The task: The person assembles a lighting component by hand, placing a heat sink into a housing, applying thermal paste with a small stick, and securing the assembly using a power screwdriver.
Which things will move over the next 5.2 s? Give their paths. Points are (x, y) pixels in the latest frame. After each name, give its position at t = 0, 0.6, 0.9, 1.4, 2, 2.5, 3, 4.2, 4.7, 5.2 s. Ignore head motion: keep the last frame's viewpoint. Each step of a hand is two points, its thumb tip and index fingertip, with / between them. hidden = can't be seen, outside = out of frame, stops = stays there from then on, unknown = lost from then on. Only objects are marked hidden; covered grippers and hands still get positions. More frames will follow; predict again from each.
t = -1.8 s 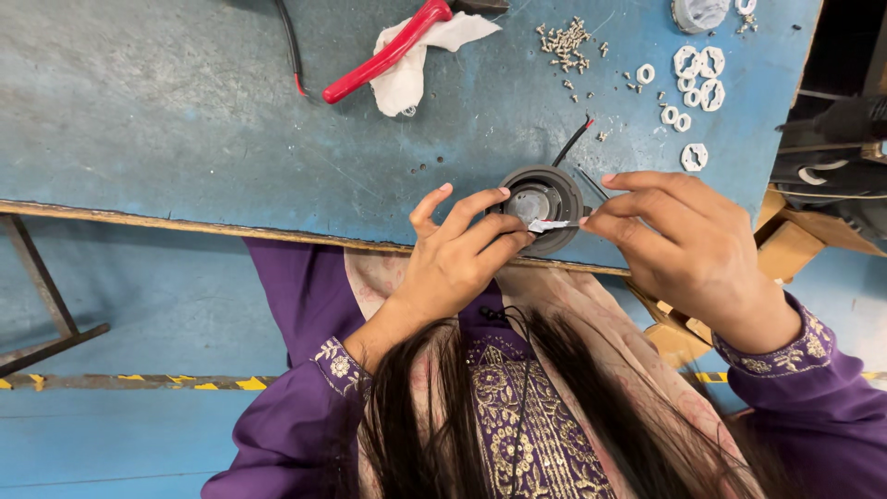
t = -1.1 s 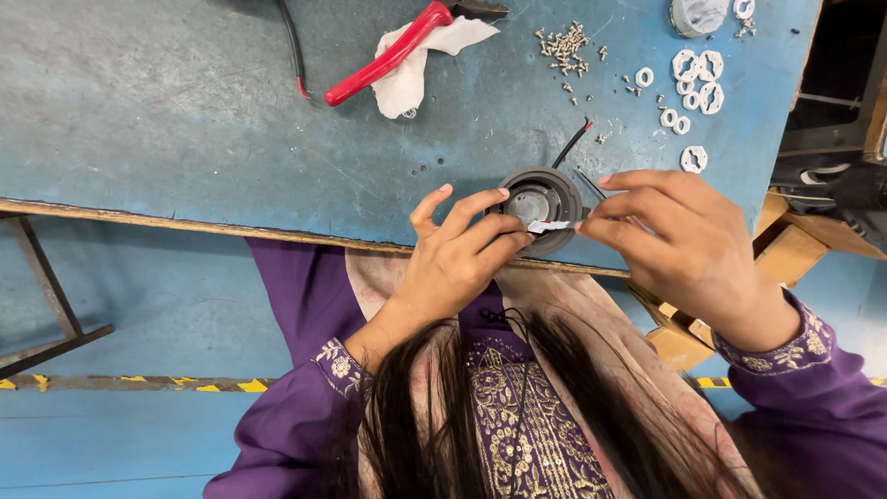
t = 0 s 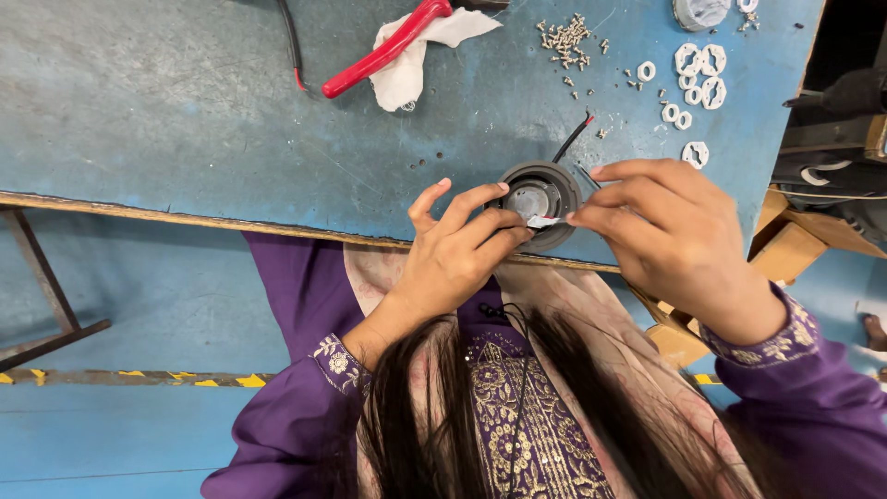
small thermal paste stick: (557, 219) (553, 219) (558, 209) (555, 215) (557, 209) (543, 191) (555, 207) (553, 196) (563, 186) (580, 204)
right hand: (599, 216)/(581, 212) (593, 212)/(574, 209) (600, 201)/(583, 199) (593, 206)/(577, 203) (600, 201)/(580, 199) (578, 183)/(568, 177) (591, 197)/(578, 193) (581, 183)/(577, 170) (597, 179)/(594, 161) (616, 195)/(609, 178)

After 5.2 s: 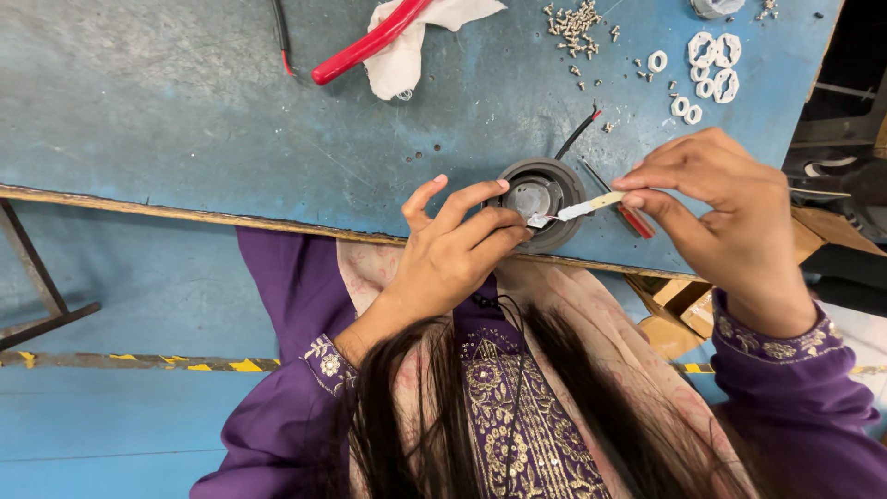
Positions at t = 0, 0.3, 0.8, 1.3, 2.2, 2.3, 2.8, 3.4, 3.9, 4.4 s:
small thermal paste stick: (590, 205) (580, 209) (553, 204) (603, 188) (743, 26) (734, 28) (723, 34) (756, 24) (756, 21) (757, 37)
right hand: (629, 198)/(623, 179) (617, 204)/(610, 181) (584, 199)/(574, 182) (642, 170)/(636, 158) (758, 33)/(767, 24) (752, 40)/(761, 25) (733, 83)/(728, 68) (770, 67)/(771, 57) (771, 38)/(769, 22) (787, 46)/(788, 37)

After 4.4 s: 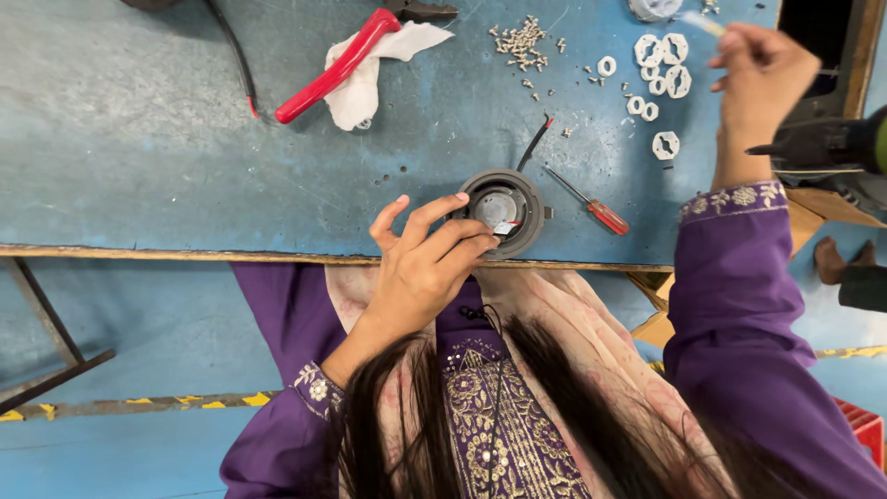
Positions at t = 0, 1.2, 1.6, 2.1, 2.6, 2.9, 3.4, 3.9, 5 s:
small thermal paste stick: (703, 22) (523, 235) (516, 236) (515, 226) (512, 232) (511, 235) (513, 235) (507, 240) (533, 200)
right hand: (732, 26)/(733, 18) (561, 246)/(548, 230) (549, 252)/(534, 233) (538, 232)/(531, 219) (561, 232)/(529, 230) (554, 246)/(525, 238) (553, 253)/(527, 241) (551, 232)/(523, 233) (562, 179)/(552, 170)

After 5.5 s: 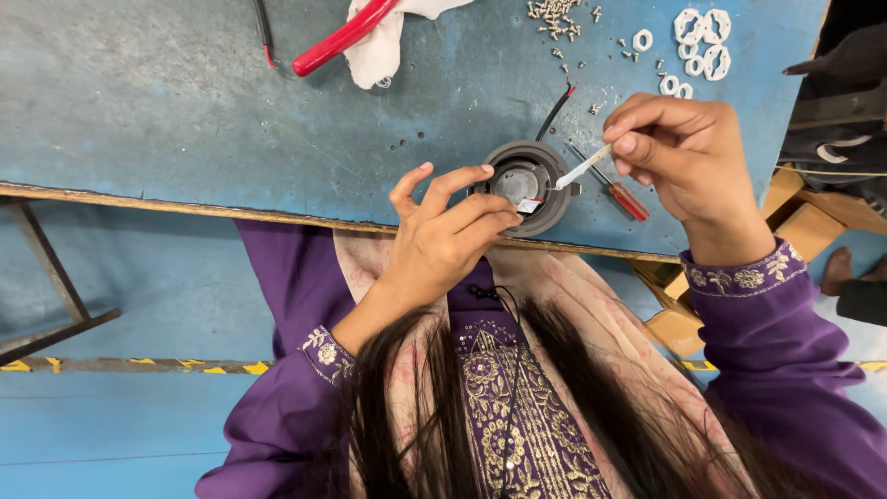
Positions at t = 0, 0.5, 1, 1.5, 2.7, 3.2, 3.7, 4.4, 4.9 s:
small thermal paste stick: (585, 165) (701, 5) hidden hidden hidden hidden hidden hidden hidden
small square LED chip with wires: (527, 205) (528, 210) (527, 204) (522, 187) (528, 196) stops
red-handled screwdriver: (610, 184) (610, 184) (610, 184) (610, 184) (610, 184) (610, 184) (610, 184) (616, 195) (664, 224)
left hand: (503, 227)/(511, 219) (501, 234)/(513, 224) (499, 230)/(515, 215) (501, 240)/(512, 194) (499, 225)/(505, 202) (494, 237)/(499, 200) (489, 250)/(506, 203) (493, 252)/(513, 207) (498, 256)/(508, 212)
right hand: (621, 139)/(617, 135) (741, 8)/(739, 19) outside/(761, 16) (642, 129)/(668, 102) (554, 233)/(547, 199) (553, 235)/(549, 199) (556, 265)/(567, 184) (620, 213)/(641, 191) (683, 236)/(708, 230)

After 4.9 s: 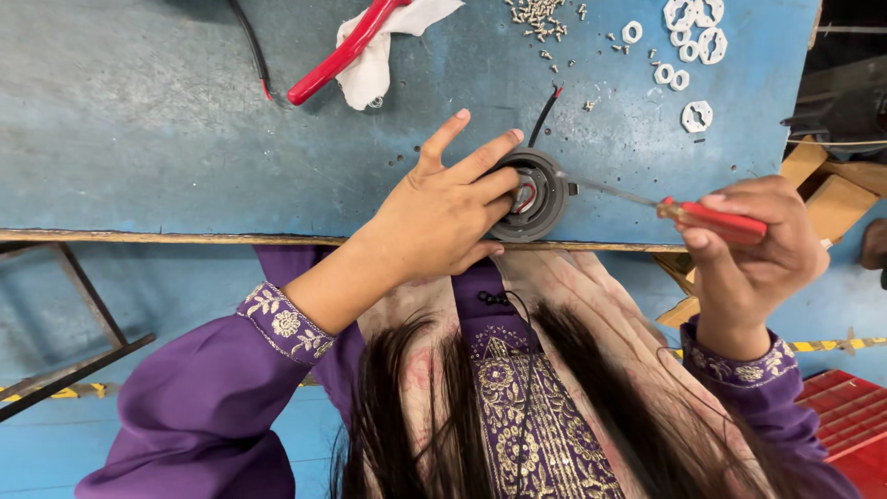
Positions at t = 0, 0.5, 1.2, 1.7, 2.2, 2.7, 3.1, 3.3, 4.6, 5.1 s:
red-handled screwdriver: (663, 207) (556, 229) (560, 236) (604, 234) (572, 222) (588, 217) (676, 202) (689, 195) (662, 152) (653, 151)
white cloth rag: (371, 58) (371, 58) (371, 58) (371, 58) (371, 58) (379, 39) (376, 14) (367, 14) (380, 41) (362, 57)
left hand: (495, 252)/(501, 207) (491, 258)/(507, 206) (489, 255)/(511, 200) (483, 256)/(500, 207) (499, 269)/(500, 202) (376, 102)/(382, 69) (373, 77)/(364, 63) (373, 80)/(367, 66) (382, 14)/(368, 4) (524, 263)/(503, 192)
right hand: (682, 217)/(710, 209) (564, 245)/(573, 219) (572, 241)/(590, 220) (611, 233)/(637, 227) (575, 225)/(599, 208) (603, 217)/(623, 202) (709, 209)/(716, 197) (729, 202)/(732, 191) (708, 152)/(691, 149) (701, 145)/(684, 146)

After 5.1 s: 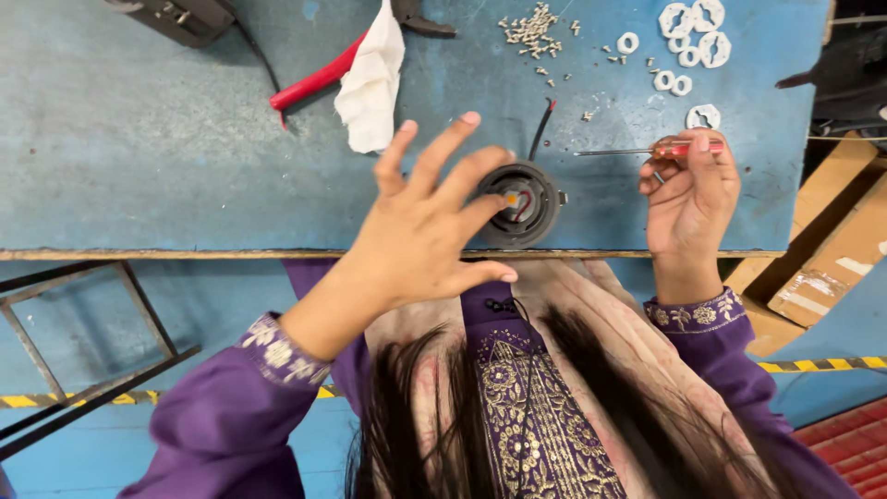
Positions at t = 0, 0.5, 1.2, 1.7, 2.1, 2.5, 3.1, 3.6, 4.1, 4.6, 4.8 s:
red-handled screwdriver: (654, 150) (663, 176) (518, 188) (519, 189) (523, 188) (618, 181) (642, 155) stops
left hand: (520, 269)/(498, 202) (519, 265)/(489, 180) (513, 246)/(486, 162) (515, 245)/(486, 161) (517, 255)/(483, 156) (537, 250)/(478, 145) (504, 257)/(530, 168) (510, 255)/(531, 165) (510, 255)/(524, 163) (513, 252)/(517, 155) (510, 248)/(523, 157)
right hand: (707, 139)/(691, 141) (711, 161)/(695, 162) (532, 188)/(544, 171) (535, 185)/(543, 167) (538, 186)/(543, 166) (679, 182)/(676, 149) (572, 223)/(606, 183) (500, 244)/(510, 208) stops

